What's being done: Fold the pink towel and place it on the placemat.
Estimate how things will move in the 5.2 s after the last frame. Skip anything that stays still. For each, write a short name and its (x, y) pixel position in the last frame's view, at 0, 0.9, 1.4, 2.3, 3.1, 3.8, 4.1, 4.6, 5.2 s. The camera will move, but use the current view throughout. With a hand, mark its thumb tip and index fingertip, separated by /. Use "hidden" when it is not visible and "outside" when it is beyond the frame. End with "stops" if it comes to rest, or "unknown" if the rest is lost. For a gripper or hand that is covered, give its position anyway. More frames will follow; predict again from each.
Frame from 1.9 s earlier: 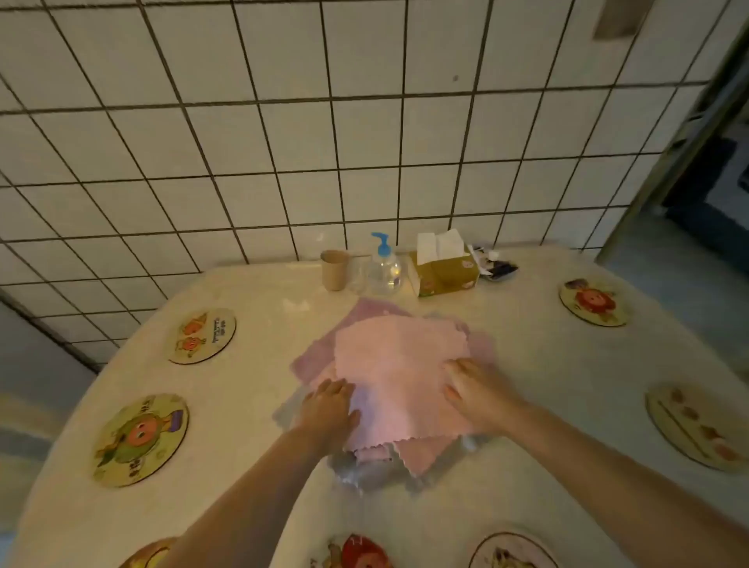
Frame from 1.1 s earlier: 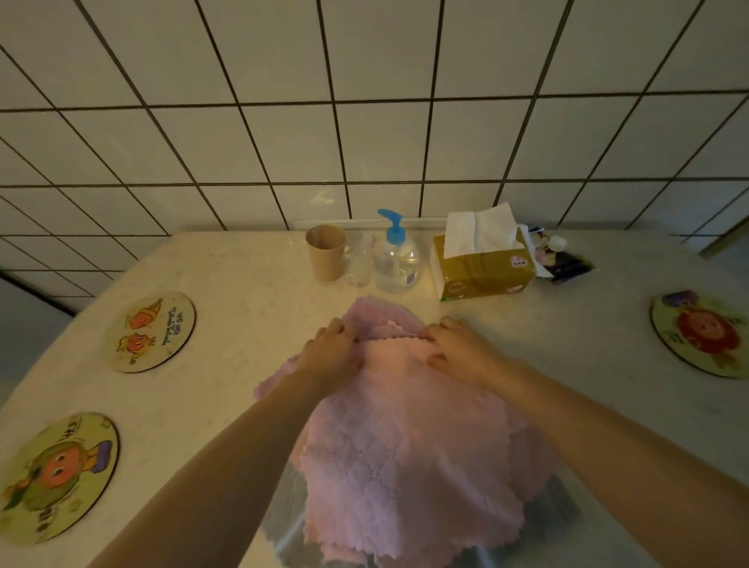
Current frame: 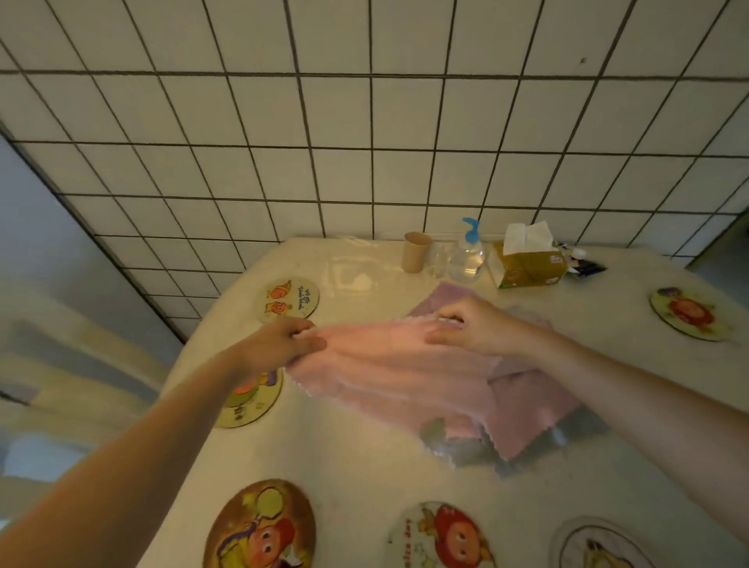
pink and green towel: (392, 369) (292, 429) (301, 456) (302, 441) (309, 427) (306, 427) (303, 429) (302, 427) (321, 513)
left hand: (327, 343)/(321, 354) (209, 504)/(228, 488) outside/(227, 548) (231, 419)/(229, 422) (249, 388)/(246, 394) (288, 503)/(298, 461) (244, 501)/(253, 455) (318, 488)/(326, 443) outside/(331, 519)
right hand: (421, 335)/(444, 340) (378, 482)/(356, 463) (392, 546)/(372, 533) (379, 407)/(380, 412) (377, 392)/(384, 407) (356, 491)/(329, 467) (386, 491)/(362, 463) (378, 462)/(370, 464) (417, 505)/(370, 486)

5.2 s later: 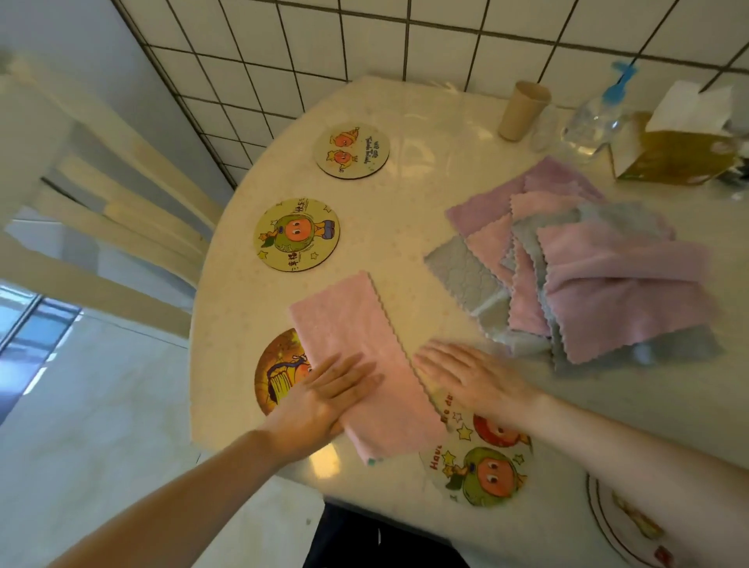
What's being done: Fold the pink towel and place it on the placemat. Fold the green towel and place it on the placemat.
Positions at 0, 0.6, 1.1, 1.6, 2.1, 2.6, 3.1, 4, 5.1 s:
pink and green towel: (369, 365) (349, 385) (344, 333) (340, 331) (341, 333) (344, 335) (340, 336) (340, 166) (351, 144)
left hand: (363, 411)/(378, 372) (321, 426)/(335, 396) (308, 334)/(313, 356) (296, 338)/(298, 353) (303, 335)/(296, 315) (320, 346)/(299, 305) (302, 323)/(280, 310) (317, 128)/(319, 124) (325, 148)/(326, 137)
right hand: (466, 381)/(422, 354) (403, 425)/(373, 388) (370, 331)/(372, 344) (373, 311)/(380, 325) (372, 303)/(387, 320) (367, 344)/(367, 302) (371, 314)/(389, 299) (359, 156)/(363, 160) (425, 190)/(426, 186)

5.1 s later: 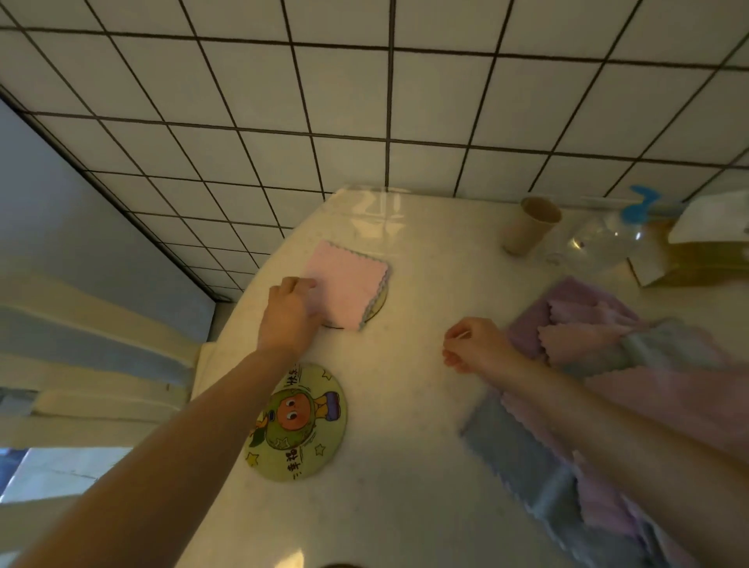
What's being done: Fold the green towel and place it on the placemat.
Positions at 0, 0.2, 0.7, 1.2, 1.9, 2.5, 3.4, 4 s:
pink and green towel: (685, 404) (685, 404) (660, 416) (648, 414) (609, 364) (402, 417) (375, 518) (369, 500)
left hand: (317, 307)/(315, 286) (387, 363)/(390, 332) (602, 517)/(630, 483) (630, 504)/(672, 470) (645, 413)/(642, 403) outside (261, 470)/(256, 487) outside
right hand: (446, 343)/(446, 341) (518, 402)/(523, 403) (661, 556)/(703, 560) outside/(693, 559) outside (659, 466)/(652, 476) (441, 404)/(438, 413) outside

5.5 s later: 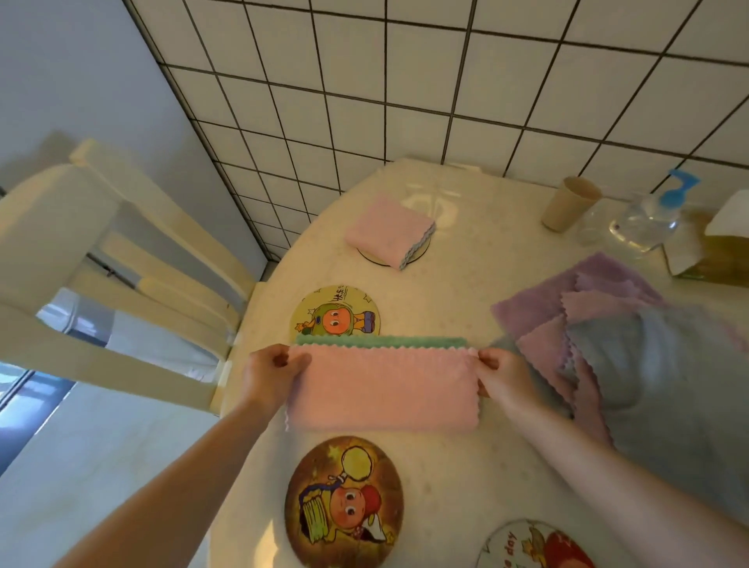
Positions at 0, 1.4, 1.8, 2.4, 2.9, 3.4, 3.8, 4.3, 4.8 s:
pink and green towel: (383, 384) (382, 380) (382, 387) (385, 434) (387, 519) (365, 490) (361, 460) (355, 468) (367, 460)
left hand: (307, 353)/(297, 370) (364, 449)/(371, 403) (305, 458)/(303, 404) (430, 493)/(434, 443) (381, 567)/(392, 511) (335, 446)/(344, 468) (320, 421)/(327, 439) (337, 445)/(317, 411) (353, 461)/(321, 410)
right hand: (467, 357)/(466, 372) (451, 450)/(423, 413) (488, 465)/(451, 427) (445, 508)/(430, 506) (466, 521)/(424, 471) (402, 450)/(402, 452) (395, 406)/(401, 410) (390, 417)/(389, 384) (409, 433)/(411, 385)

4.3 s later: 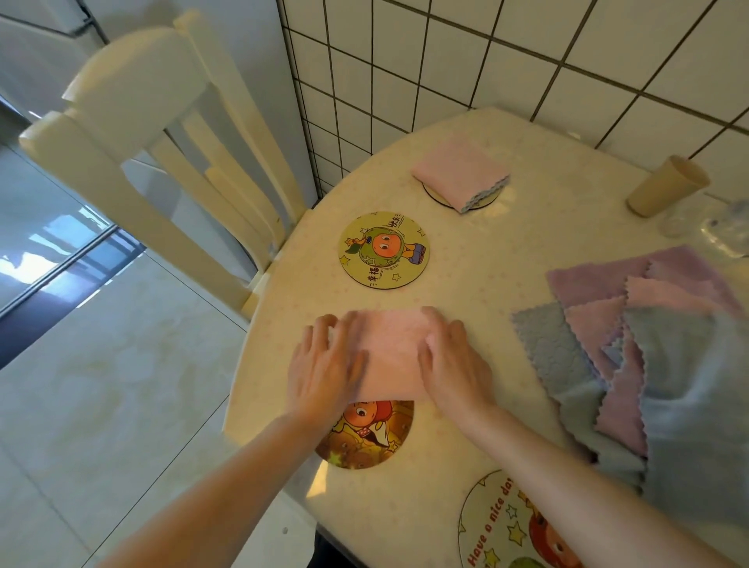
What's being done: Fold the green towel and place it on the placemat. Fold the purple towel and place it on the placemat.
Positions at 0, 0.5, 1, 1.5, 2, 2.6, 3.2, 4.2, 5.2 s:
pink and green towel: (390, 354) (396, 358) (395, 360) (380, 253) (387, 242) (391, 245) (386, 246) (383, 253) (383, 253)
purple and grey towel: (695, 404) (695, 404) (695, 404) (695, 404) (695, 404) (695, 404) (695, 404) (706, 408) (744, 345)
left hand: (366, 347)/(354, 313) (375, 369)/(356, 316) (363, 335)/(346, 326) (355, 222)/(358, 212) (366, 210)/(364, 201) (366, 217)/(372, 203) (388, 274)/(395, 246) (656, 468)/(682, 436) (612, 295)/(616, 294)
right hand: (422, 338)/(429, 307) (434, 361)/(447, 318) (430, 345)/(447, 343) (412, 256)/(412, 258) (413, 246)/(422, 246) (409, 273)/(412, 273) (422, 302)/(419, 301) (657, 491)/(669, 471) outside

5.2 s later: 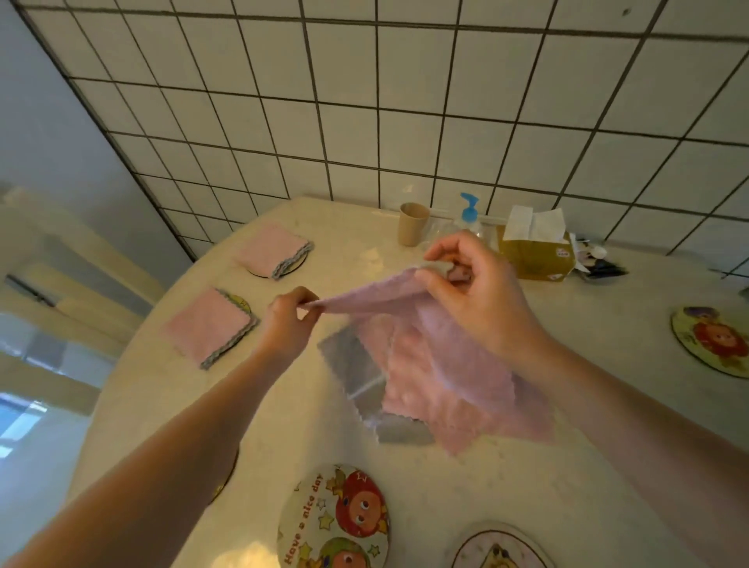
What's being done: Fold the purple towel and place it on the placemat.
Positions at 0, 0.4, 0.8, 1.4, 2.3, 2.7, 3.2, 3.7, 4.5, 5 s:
purple and grey towel: (427, 316) (245, 329) (250, 469) (260, 477) (275, 460) (275, 460) (275, 456) (265, 436) (266, 440) (228, 488)
left hand: (316, 310)/(317, 309) (113, 320)/(127, 298) outside/(151, 567) (140, 510)/(131, 513) (188, 420)/(186, 427) (188, 422)/(185, 421) (186, 416)/(188, 405) (234, 516)/(252, 471) (192, 521)/(207, 471) outside/(243, 550)
right hand: (418, 272)/(425, 259) (318, 321)/(309, 313) (326, 539)/(315, 537) (325, 497)/(325, 491) (335, 403)/(341, 406) (333, 408)/(340, 407) (332, 406)/(333, 402) (283, 519)/(258, 486) (311, 499)/(300, 492) outside

